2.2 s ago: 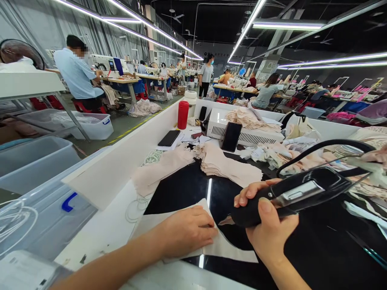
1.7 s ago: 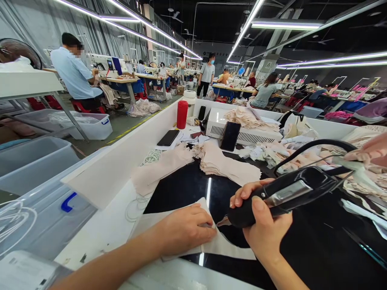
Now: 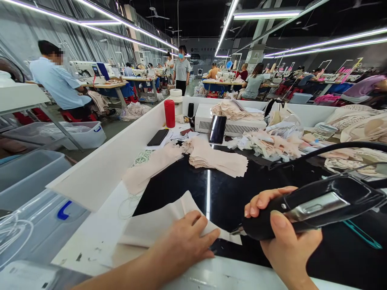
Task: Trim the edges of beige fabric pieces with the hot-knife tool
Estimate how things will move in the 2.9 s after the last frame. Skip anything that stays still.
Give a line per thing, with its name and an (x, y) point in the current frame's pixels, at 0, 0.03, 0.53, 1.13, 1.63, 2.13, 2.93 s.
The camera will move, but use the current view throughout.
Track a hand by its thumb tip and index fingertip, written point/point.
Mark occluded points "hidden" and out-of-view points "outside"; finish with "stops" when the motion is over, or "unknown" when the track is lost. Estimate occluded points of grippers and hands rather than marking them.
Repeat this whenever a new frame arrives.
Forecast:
black hot-knife tool: (314, 208) (314, 208) (296, 197) (277, 190) (267, 184) (255, 182) (250, 180)
right hand: (269, 205)/(278, 193) (269, 205)/(277, 193) (256, 197)/(266, 187) (242, 193)/(251, 184) (233, 186)/(245, 177) (228, 183)/(240, 175) (224, 182)/(235, 174)

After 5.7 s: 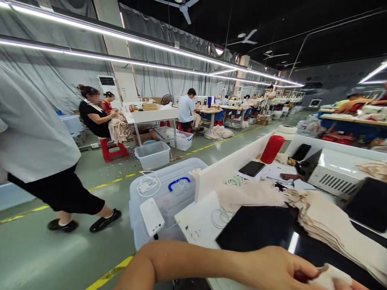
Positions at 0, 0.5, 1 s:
beige fabric piece: hidden (295, 240) (288, 244)

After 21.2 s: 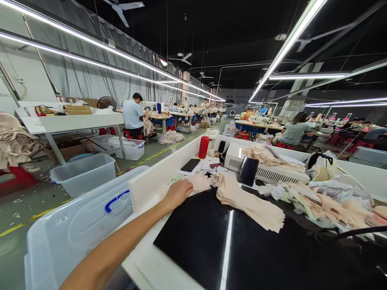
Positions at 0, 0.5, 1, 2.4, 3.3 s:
beige fabric piece: (197, 183) (210, 228) (219, 258) (228, 289) (219, 254)
left hand: (192, 189)/(191, 191) (210, 241)/(208, 246) (214, 240)/(200, 264) outside/(244, 252) (205, 225)/(210, 226)

